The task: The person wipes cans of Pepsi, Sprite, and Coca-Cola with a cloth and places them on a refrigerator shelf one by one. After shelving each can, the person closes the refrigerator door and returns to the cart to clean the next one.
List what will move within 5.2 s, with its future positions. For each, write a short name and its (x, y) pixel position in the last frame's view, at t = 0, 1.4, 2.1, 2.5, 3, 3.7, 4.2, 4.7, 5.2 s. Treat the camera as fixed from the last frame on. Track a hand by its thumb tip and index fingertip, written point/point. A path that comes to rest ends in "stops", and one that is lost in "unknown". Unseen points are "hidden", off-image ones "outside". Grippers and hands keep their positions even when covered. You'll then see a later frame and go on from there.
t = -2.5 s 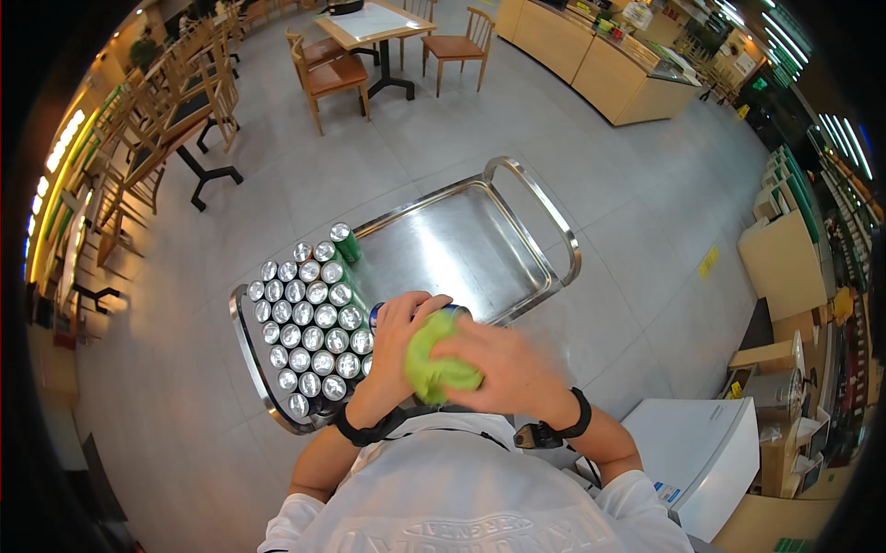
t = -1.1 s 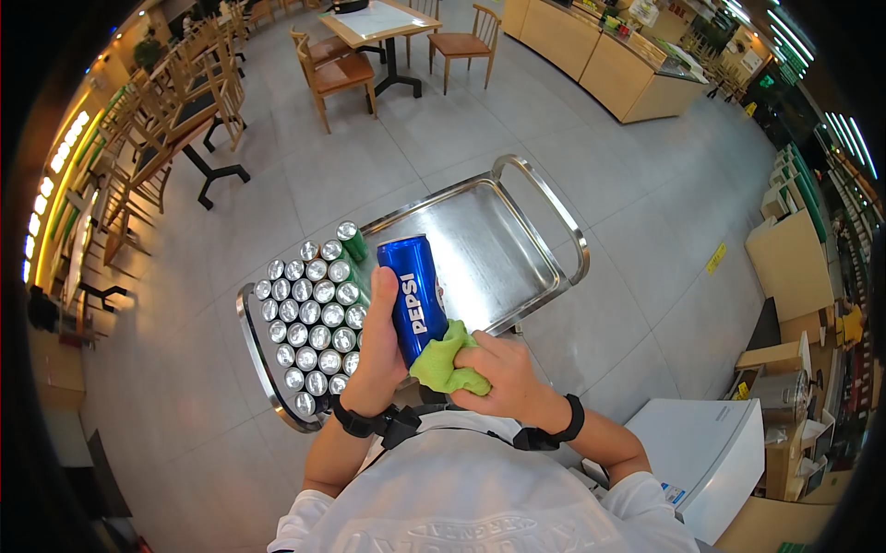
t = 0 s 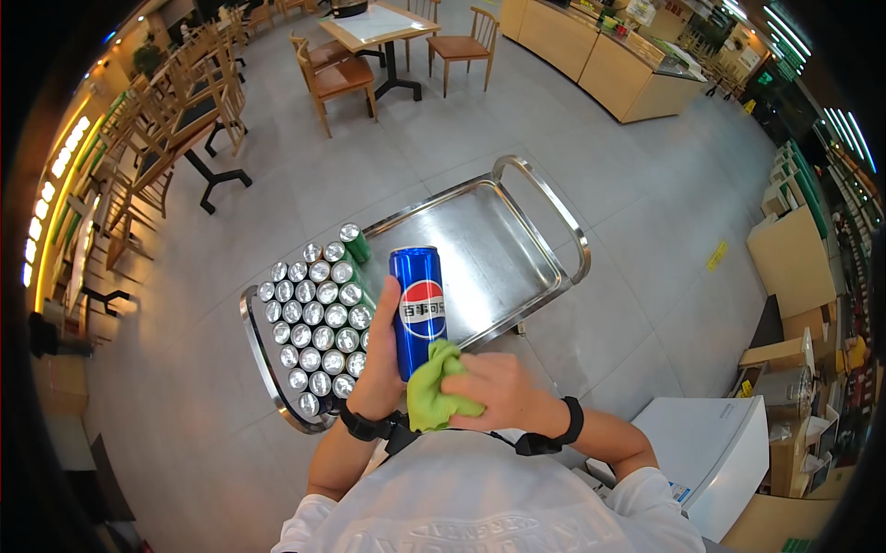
blue Pepsi can: (419, 311) (419, 317) (411, 305) (384, 275) (376, 270) (412, 270) (498, 309) (634, 384) (694, 443)
green cleaning cloth: (439, 387) (493, 259) (425, 262) (443, 343) (439, 305) (450, 299) (443, 294) (443, 294) hidden
glass refrigerator door: hidden hidden hidden hidden hidden hidden (721, 537) outside hidden
left hand: (385, 277)/(430, 293) (386, 272)/(453, 275) (379, 269)/(420, 271) (361, 242)/(394, 250) (361, 252)/(388, 251) (390, 243)/(416, 247) (487, 282)/(518, 292) (647, 373)/(638, 364) (711, 425)/(702, 437)
right hand: (453, 400)/(449, 372) (500, 257)/(513, 239) (419, 261)/(431, 242) (438, 356)/(441, 325) (439, 288)/(449, 268) (462, 304)/(478, 291) (570, 414)/(574, 407) (630, 491)/(633, 491) (684, 532)/(688, 533)

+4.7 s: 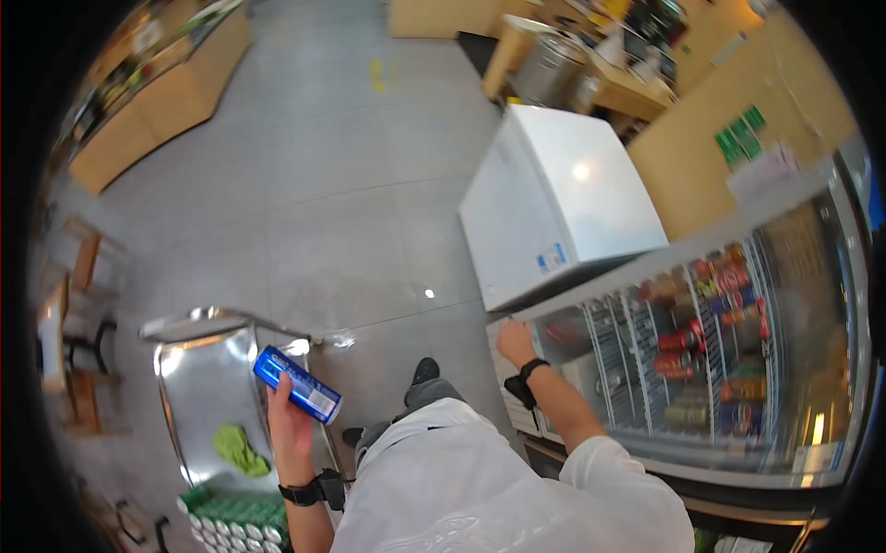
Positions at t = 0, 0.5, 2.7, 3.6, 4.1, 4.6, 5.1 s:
blue Pepsi can: (298, 384) (430, 304) (564, 270) (727, 348) (740, 325) (739, 314) (735, 318)
glass refrigerator door: (678, 353) (765, 336) (675, 513) outside stops
left hand: (283, 374)/(285, 362) (415, 275)/(435, 282) (589, 252)/(583, 272) (663, 296)/(659, 295) (628, 284)/(625, 285) (611, 289)/(608, 289) (607, 317)/(603, 319)
right hand: (500, 336)/(504, 330) (599, 284)/(605, 277) (501, 445)/(501, 447) (740, 346)/(726, 350) (740, 319)/(743, 326) (733, 315)/(738, 320) (726, 426)/(744, 425)

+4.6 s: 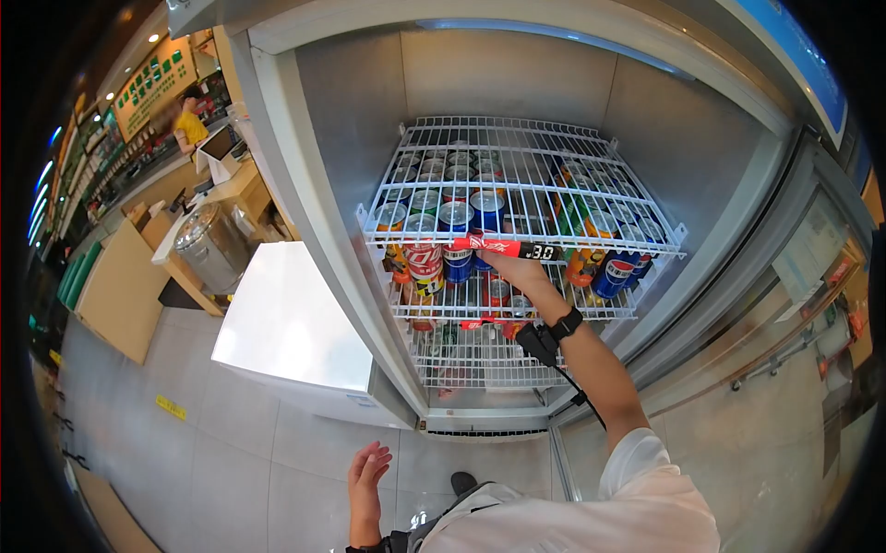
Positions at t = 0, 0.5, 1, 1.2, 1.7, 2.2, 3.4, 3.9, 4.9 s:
glass refrigerator door: (748, 366) (748, 366) (748, 366) (755, 420) (741, 498) (529, 338) (477, 336) hidden hidden
left hand: (373, 455)/(378, 443) (402, 469)/(409, 458) (400, 538)/(412, 529) outside/(388, 547) outside (374, 488)/(383, 462) (371, 518)/(377, 504) outside outside
right hand: (477, 253)/(491, 236) (609, 378)/(626, 345) unknown

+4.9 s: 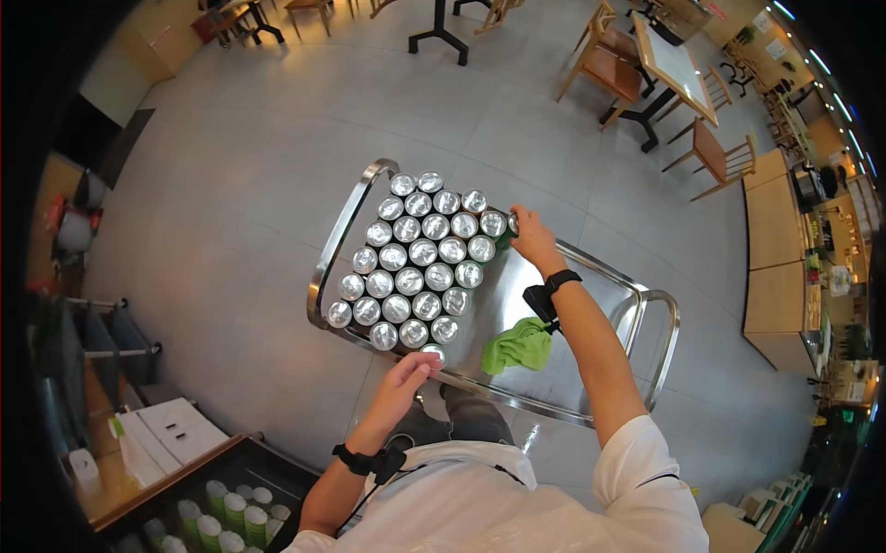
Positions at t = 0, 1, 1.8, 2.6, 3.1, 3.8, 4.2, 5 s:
green cleaning cloth: (518, 347) (524, 348) (527, 355) (446, 461) (592, 517) outside outside outside
green Sprite can: (508, 229) (549, 374) (527, 423) (451, 519) outside outside outside outside
left hand: (427, 368)/(437, 359) (484, 334)/(513, 351) (508, 345)/(527, 353) (455, 406)/(483, 436) (524, 515)/(539, 533) (551, 545)/(565, 542) (551, 549)/outside (556, 552)/(568, 543)
right hand: (508, 243)/(514, 209) (518, 356)/(536, 330) (522, 377)/(543, 369) (436, 480)/(448, 483) (608, 520)/(623, 514) outside outside outside

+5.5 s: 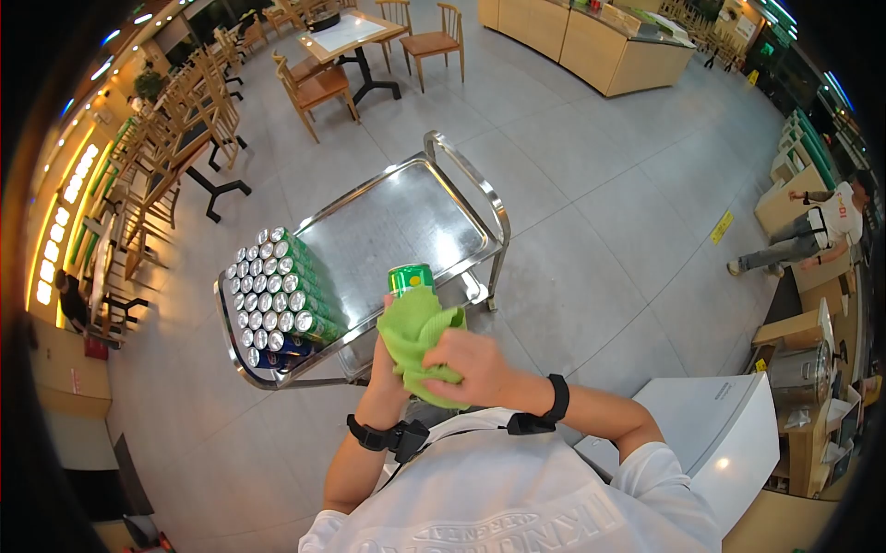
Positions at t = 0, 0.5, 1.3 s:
green cleaning cloth: (422, 346) (425, 338) (434, 302)
green Sprite can: (415, 321) (418, 321) (429, 333)
right hand: (425, 372)/(433, 355) (420, 362)/(428, 344) (423, 323)/(433, 305)

